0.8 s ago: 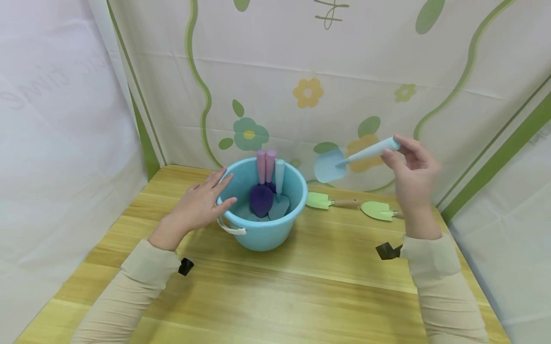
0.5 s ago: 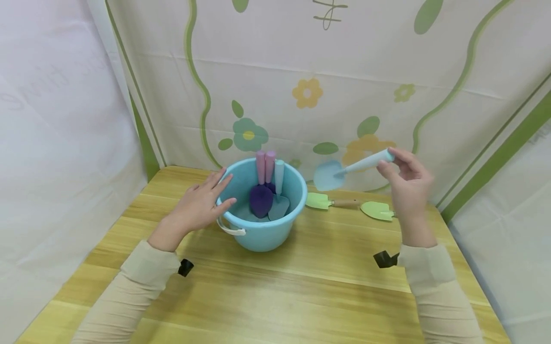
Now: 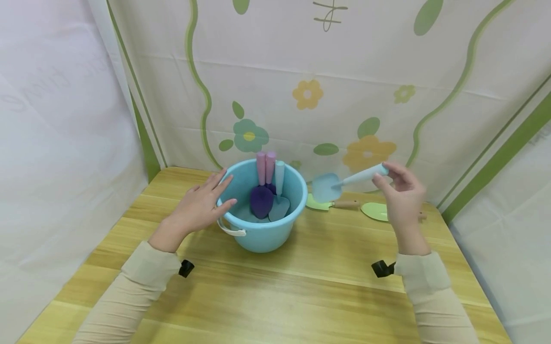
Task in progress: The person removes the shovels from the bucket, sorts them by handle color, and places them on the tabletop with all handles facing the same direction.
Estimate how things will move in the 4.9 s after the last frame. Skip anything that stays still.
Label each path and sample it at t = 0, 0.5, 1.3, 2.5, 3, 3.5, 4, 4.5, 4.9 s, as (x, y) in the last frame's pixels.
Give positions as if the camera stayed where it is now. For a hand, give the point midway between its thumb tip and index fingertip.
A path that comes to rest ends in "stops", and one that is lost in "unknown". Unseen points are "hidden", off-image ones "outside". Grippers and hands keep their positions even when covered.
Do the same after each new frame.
light blue square-blade shovel: (348, 181) (339, 192) (334, 204) (332, 222) (330, 225) (328, 226) (326, 227) stops
right hand: (380, 170) (371, 181) (365, 198) (367, 218) (365, 222) (362, 224) (361, 225) (360, 230) (361, 230)

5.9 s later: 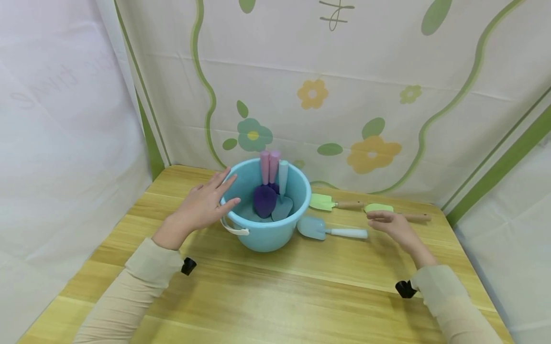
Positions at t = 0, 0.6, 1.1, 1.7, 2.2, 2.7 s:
right hand: (370, 219) (353, 209) (337, 197) (314, 174) (294, 168) (285, 165)

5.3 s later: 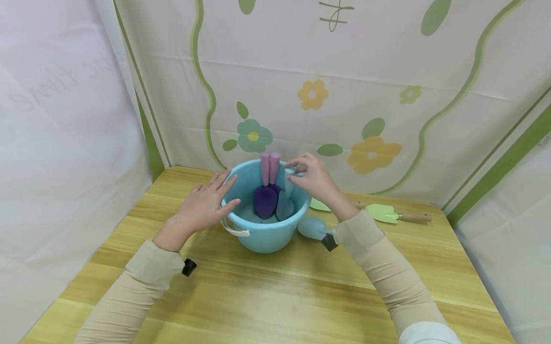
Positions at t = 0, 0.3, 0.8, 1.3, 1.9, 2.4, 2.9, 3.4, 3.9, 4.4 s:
light blue pointed shovel: (287, 196) (287, 196) (287, 196) (287, 196) (287, 196) (287, 196) (323, 168) (338, 165) (353, 165) (370, 175)
right hand: (287, 173) (290, 170) (296, 164) (304, 159) (317, 153) (330, 147) (348, 142) (369, 140) (393, 144) (413, 157)

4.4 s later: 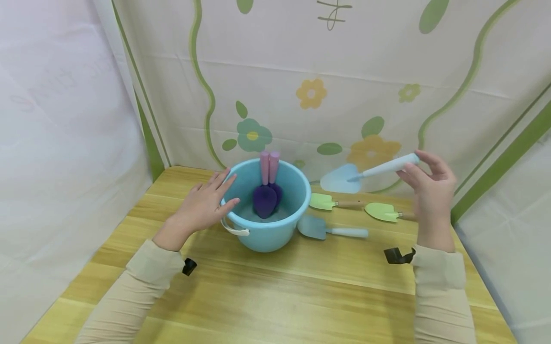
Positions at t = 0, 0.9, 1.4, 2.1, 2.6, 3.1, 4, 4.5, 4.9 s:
light blue pointed shovel: (366, 174) (392, 191) (398, 200) (402, 213) (409, 220) (413, 228) (412, 239) stops
right hand: (412, 156) (442, 179) (446, 191) (448, 205) (454, 215) (458, 225) (453, 236) stops

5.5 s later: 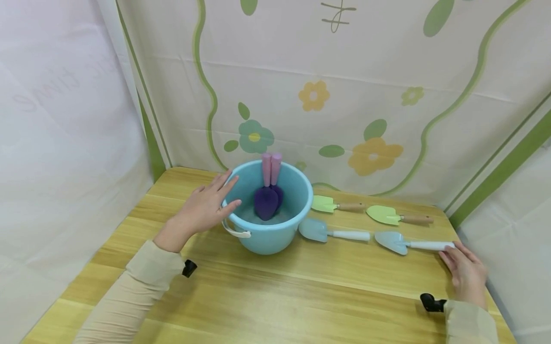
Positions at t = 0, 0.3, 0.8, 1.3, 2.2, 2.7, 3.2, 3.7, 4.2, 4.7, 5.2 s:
right hand: (453, 245) (452, 246) (451, 248) (454, 247) (453, 230) (453, 211) (428, 196) (409, 181) (381, 170) (349, 161) (309, 157)

